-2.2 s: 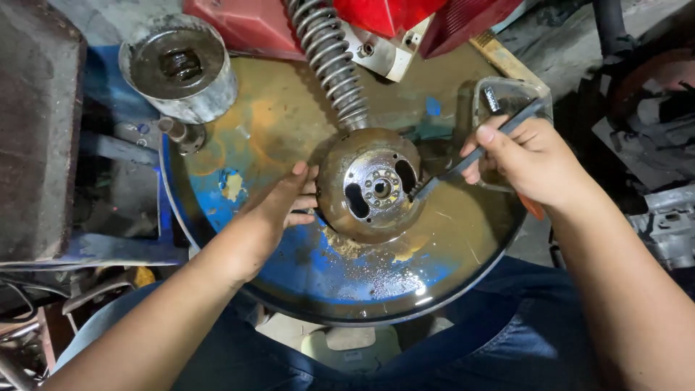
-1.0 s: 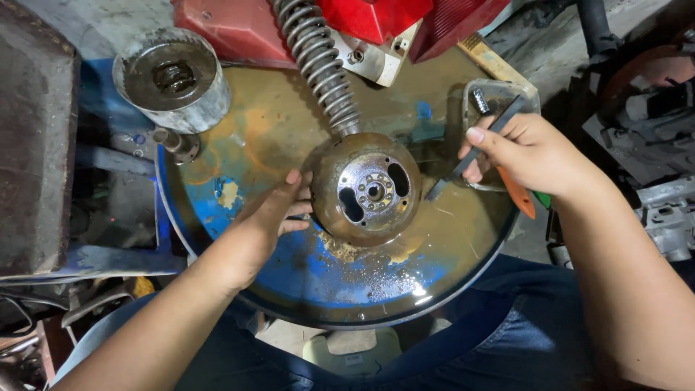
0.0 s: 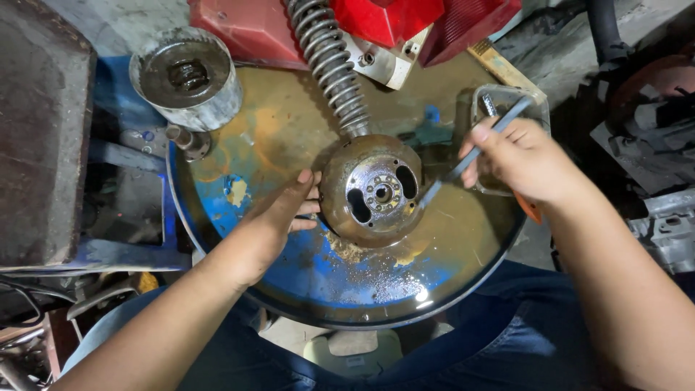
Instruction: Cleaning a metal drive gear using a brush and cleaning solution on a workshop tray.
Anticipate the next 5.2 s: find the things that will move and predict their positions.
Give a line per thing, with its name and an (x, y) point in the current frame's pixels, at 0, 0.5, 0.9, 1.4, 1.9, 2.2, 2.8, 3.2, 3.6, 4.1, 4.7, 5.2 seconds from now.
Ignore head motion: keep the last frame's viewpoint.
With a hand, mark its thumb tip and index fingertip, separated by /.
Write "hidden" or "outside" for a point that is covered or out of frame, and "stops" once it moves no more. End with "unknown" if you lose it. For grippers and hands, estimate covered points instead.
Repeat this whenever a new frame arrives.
dark gray wire brush: (475, 153) (441, 187) (440, 182) (460, 152) (461, 154) (467, 146) (434, 180) (445, 173) (439, 179) (434, 179) (450, 162) (450, 162)
left hand: (303, 175)/(322, 174) (310, 162)/(318, 177) (312, 161)/(319, 173) (315, 160)/(316, 175) (316, 157)/(314, 172) (309, 175)/(325, 170) (318, 157)/(319, 171) stops
right hand: (473, 131)/(462, 161) (435, 172)/(431, 187) (438, 162)/(432, 179) (462, 125)/(447, 147) (462, 128)/(449, 151) (479, 116)/(460, 149) (417, 173)/(418, 188) (447, 156)/(426, 178) (440, 159)/(427, 184) (428, 153)/(422, 187) (449, 135)/(435, 163) (451, 137)/(434, 162)

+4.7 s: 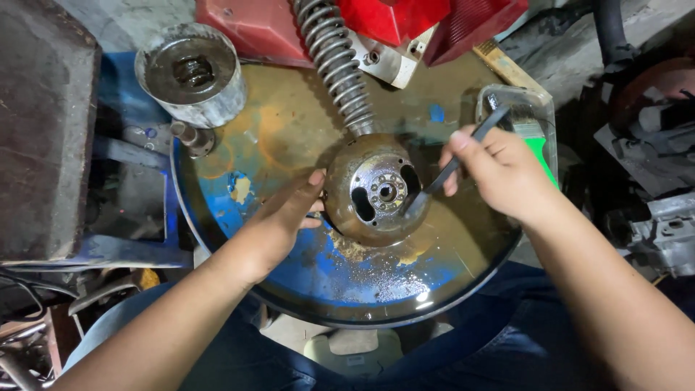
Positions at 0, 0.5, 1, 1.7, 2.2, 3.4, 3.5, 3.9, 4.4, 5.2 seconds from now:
dark gray wire brush: (456, 162) (456, 162) (435, 189) (455, 170) (432, 212) (385, 205) (379, 203) (390, 173) (375, 194) (385, 181)
right hand: (456, 135)/(442, 163) (458, 137)/(440, 162) (429, 169)/(422, 194) (453, 148)/(443, 173) (418, 210)/(416, 218) (369, 194)/(370, 215) (366, 187)/(365, 208) (382, 157)/(374, 178) (361, 174)/(363, 200) (370, 165)/(370, 193)

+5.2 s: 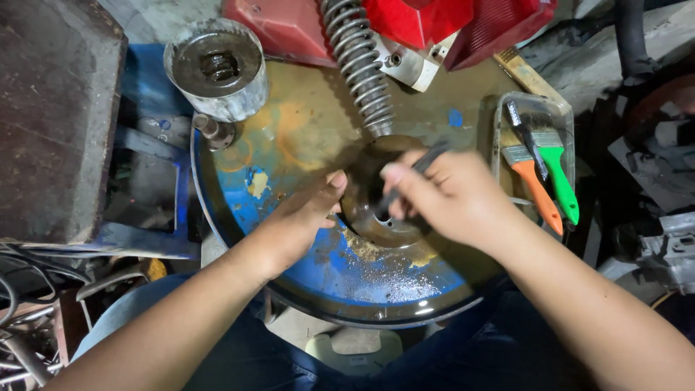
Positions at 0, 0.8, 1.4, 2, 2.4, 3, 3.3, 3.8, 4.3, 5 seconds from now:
dark gray wire brush: (403, 182) (407, 160) (405, 174) (391, 192) (407, 166) (390, 201) (410, 163) (414, 164) (412, 165) (419, 155)
left hand: (348, 162)/(341, 172) (352, 160)/(347, 169) (350, 162)/(344, 171) (350, 159)/(343, 169) (356, 150)/(352, 160) (356, 151)/(349, 163) (350, 160)/(345, 169) (347, 162)/(341, 171) (350, 162)/(342, 172) (345, 166)/(340, 175)
right hand: (389, 166)/(387, 193) (401, 147)/(390, 165) (389, 164)/(381, 188) (376, 174)/(374, 202) (403, 150)/(391, 167) (377, 188)/(375, 207) (400, 145)/(391, 169) (400, 148)/(393, 170) (395, 152)/(387, 177) (425, 130)/(407, 155)

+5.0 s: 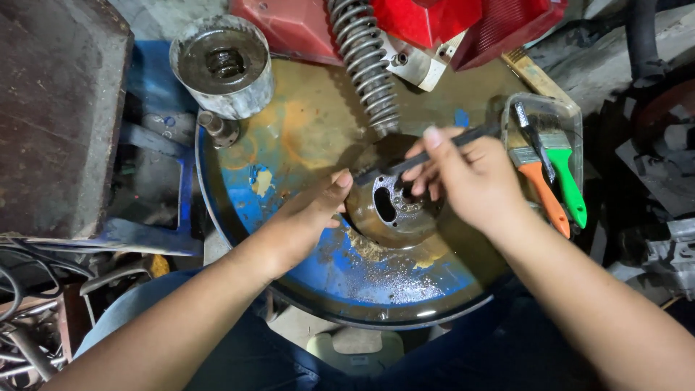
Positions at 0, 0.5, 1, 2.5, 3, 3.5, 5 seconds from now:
dark gray wire brush: (426, 155) (463, 118) (465, 116) (457, 106) (474, 112) (482, 129) (466, 165)
left hand: (351, 166)/(345, 175) (366, 152)/(356, 165) (361, 155)/(352, 164) (359, 159)/(352, 166) (360, 158)/(351, 167) (344, 177)/(357, 169) (351, 178)/(348, 169)
right hand: (432, 130)/(414, 155) (480, 93)/(454, 102) (484, 91)/(470, 80) (473, 83)/(450, 75) (489, 85)/(470, 88) (503, 108)/(476, 124) (470, 161)/(475, 172)

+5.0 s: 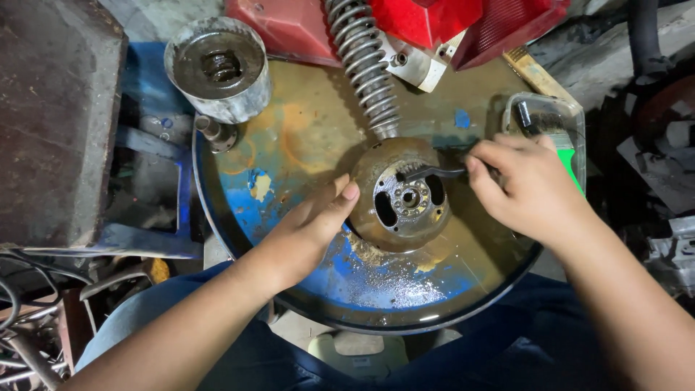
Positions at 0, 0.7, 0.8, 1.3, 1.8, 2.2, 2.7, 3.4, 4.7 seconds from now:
dark gray wire brush: (469, 168) (445, 160) (441, 158) (455, 142) (477, 126) (479, 128) (469, 141) (468, 139) (482, 132)
left hand: (353, 186)/(350, 173) (352, 189)/(348, 174) (353, 188)/(348, 174) (354, 188)/(348, 175) (354, 183)/(345, 184) (354, 171)/(351, 176) (358, 166)/(353, 171) (364, 163)/(357, 168) (358, 178)/(348, 178)
right hand: (473, 165)/(478, 174) (402, 157)/(410, 137) (397, 159)/(403, 140) (417, 149)/(406, 135) (445, 126)/(435, 109) (450, 129)/(439, 114) (441, 144)/(431, 134) (429, 141)/(431, 142) (451, 130)/(446, 121)

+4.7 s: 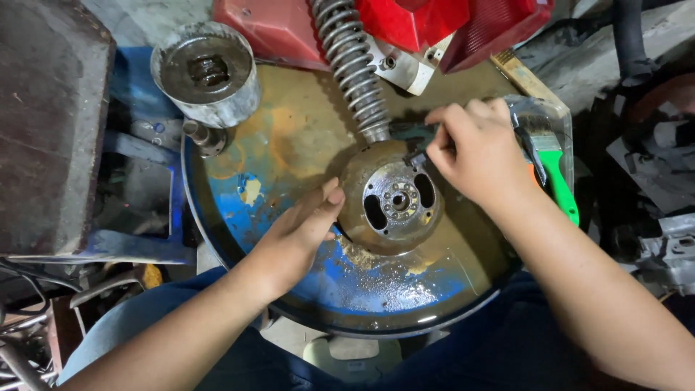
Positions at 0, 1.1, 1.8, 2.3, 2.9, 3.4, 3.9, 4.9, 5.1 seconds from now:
dark gray wire brush: (469, 134) (469, 140) (465, 139) (438, 157) (454, 140) (460, 140) (439, 159) (459, 145) (470, 136)
right hand: (439, 132)/(434, 123) (437, 145)/(429, 132) (434, 139)/(427, 130) (404, 167)/(398, 159) (417, 143)/(406, 133) (421, 144)/(417, 144) (402, 167)/(396, 167) (424, 152)/(421, 153) (434, 141)/(433, 145)

